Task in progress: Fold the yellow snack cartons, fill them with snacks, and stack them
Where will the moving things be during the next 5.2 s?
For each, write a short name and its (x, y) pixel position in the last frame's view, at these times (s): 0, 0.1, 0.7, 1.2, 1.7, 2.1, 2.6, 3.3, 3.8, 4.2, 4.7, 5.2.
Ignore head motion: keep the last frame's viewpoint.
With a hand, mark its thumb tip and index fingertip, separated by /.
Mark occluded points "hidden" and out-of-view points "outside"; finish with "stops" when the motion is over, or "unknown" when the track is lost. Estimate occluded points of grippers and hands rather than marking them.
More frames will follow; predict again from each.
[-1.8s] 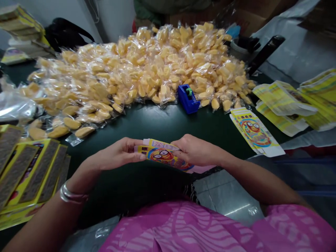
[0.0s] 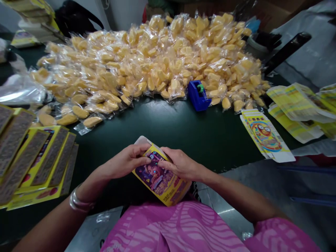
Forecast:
yellow snack carton: (160, 175) (161, 176) (160, 164) (162, 171) (163, 183) (164, 181) (163, 187) (165, 187) (167, 192) (169, 186) (170, 185) (169, 171)
left hand: (153, 160)/(157, 158) (156, 159)/(158, 159) (153, 159)/(149, 142) (154, 165)/(143, 139) (147, 159)/(148, 158) (152, 153)/(148, 150) (157, 160)/(152, 164) (151, 159)/(154, 157) (157, 165)/(157, 164) (158, 160)/(159, 159) (157, 159)/(158, 160) (162, 150)/(160, 152)
right hand: (157, 162)/(158, 159) (157, 163)/(160, 164) (168, 151)/(165, 146) (173, 157)/(174, 138) (174, 156)/(171, 157) (174, 157)/(175, 148) (173, 163)/(175, 162) (180, 163)/(177, 158) (183, 168)/(181, 165) (181, 166)/(182, 158) (182, 161)/(180, 163) (206, 89)/(206, 95)

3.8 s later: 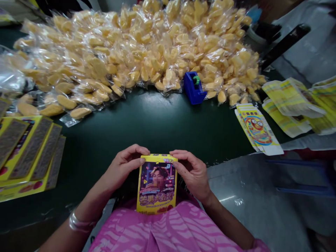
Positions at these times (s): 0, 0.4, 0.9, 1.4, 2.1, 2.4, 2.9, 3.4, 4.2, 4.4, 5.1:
yellow snack carton: (158, 184) (160, 178) (160, 177) (161, 164) (159, 163) (156, 159) (177, 132) (161, 120) (161, 131) (168, 144) (172, 137)
left hand: (147, 157)/(148, 157) (149, 153)/(151, 152) (148, 151)/(150, 153) (153, 142)/(152, 145) (155, 142)/(151, 143) (151, 133)/(141, 129) (172, 143)/(178, 143) (171, 145)/(180, 150) (165, 140)/(153, 132) (164, 142)/(153, 127) (148, 94)/(145, 93)
right hand: (174, 161)/(173, 158) (173, 159)/(174, 150) (173, 154)/(172, 155) (201, 80)/(201, 87) (199, 94)/(199, 95) (204, 99)/(204, 103) (210, 156)/(203, 156) (186, 144)/(183, 145) (173, 132)/(184, 140) (197, 136)/(203, 131) (191, 137)/(192, 130)

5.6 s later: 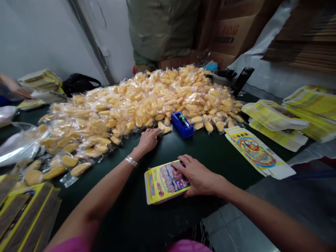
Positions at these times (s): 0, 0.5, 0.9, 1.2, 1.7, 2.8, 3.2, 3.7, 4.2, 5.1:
yellow snack carton: (169, 181) (180, 182) (183, 179) (181, 171) (175, 176) (177, 179) (178, 179) (178, 180) (181, 178) (182, 181)
bunch of wrapped yellow snacks: (153, 132) (142, 167) (142, 171) (144, 170) (146, 168) (154, 179) (159, 178) hidden hidden hidden
left hand: (156, 139)/(162, 130) (140, 168)/(139, 166) (142, 179)/(138, 175) (142, 176)/(141, 171) (152, 172)/(152, 168) (152, 181)/(160, 180) (158, 175)/(154, 164) (162, 151)/(162, 145) unknown
right hand: (187, 197)/(171, 163) (195, 202)/(185, 167) (194, 194)/(188, 172) (187, 158)/(186, 160) (191, 193)/(180, 168) (192, 196)/(181, 174) (193, 195)/(182, 174) (194, 197)/(182, 172) (196, 198)/(185, 169) (188, 197)/(182, 165)

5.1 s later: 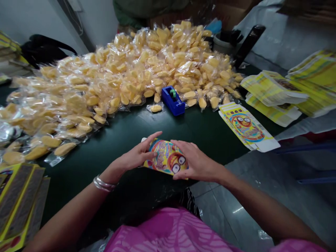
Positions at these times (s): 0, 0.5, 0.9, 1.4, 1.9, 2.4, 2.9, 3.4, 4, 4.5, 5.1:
yellow snack carton: (167, 157) (149, 179) (145, 194) (148, 210) (148, 209) (148, 208) (151, 208) (146, 214) (156, 190) stops
left hand: (161, 154)/(164, 131) (130, 165)/(120, 151) (133, 181)/(125, 165) (134, 186)/(135, 184) (135, 183)/(137, 183) (144, 176)/(141, 179) (136, 187)/(140, 172) (135, 186)/(140, 185) (140, 166)/(144, 163) (142, 168)/(147, 166) (143, 168)/(147, 165)
right hand: (173, 170)/(168, 142) (155, 167)/(162, 148) (152, 180)/(160, 161) (160, 181)/(161, 180) (161, 180)/(162, 182) (159, 175)/(161, 175) (164, 183)/(162, 177) (160, 189)/(157, 186) (184, 98)/(186, 101) (175, 96)/(175, 98) (178, 103)/(178, 102)

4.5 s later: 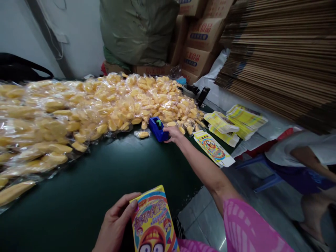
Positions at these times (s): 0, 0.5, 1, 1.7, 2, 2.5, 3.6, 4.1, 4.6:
yellow snack carton: (153, 224) (153, 225) (158, 233) (149, 188) (144, 185) (137, 180) (132, 193) (125, 203) (131, 196)
piece of clear tape: hidden hidden (167, 141) (167, 195) (162, 192) (160, 184) hidden hidden hidden
left hand: (138, 199)/(140, 197) (139, 198)/(140, 196) (148, 201)/(144, 194) (145, 203)/(155, 195) (144, 203)/(156, 196) (138, 195)/(148, 187) (131, 206)/(121, 197) (121, 223)/(104, 216) (136, 211)/(132, 192)
right hand: (163, 126)/(162, 128) (165, 131)/(165, 131) (167, 133)/(166, 133) (172, 201)/(170, 200) (164, 194)/(164, 194) (167, 189)/(168, 190) (141, 190)/(141, 195) (134, 195)/(150, 187) (130, 211)/(133, 196)

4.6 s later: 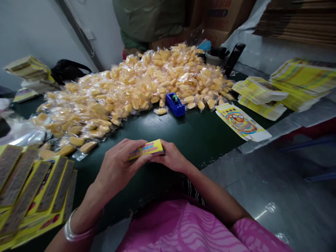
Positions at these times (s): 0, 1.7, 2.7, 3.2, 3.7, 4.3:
yellow snack carton: (147, 150) hidden (88, 185) hidden hidden (85, 180)
yellow snack carton: (242, 122) (242, 122) (242, 122) (239, 114) (237, 117) (178, 148)
right hand: (148, 161)/(150, 152) (126, 168)/(124, 167) (145, 165)/(146, 163) (227, 121)/(235, 116) (228, 125)/(226, 125) (178, 148)/(178, 141)

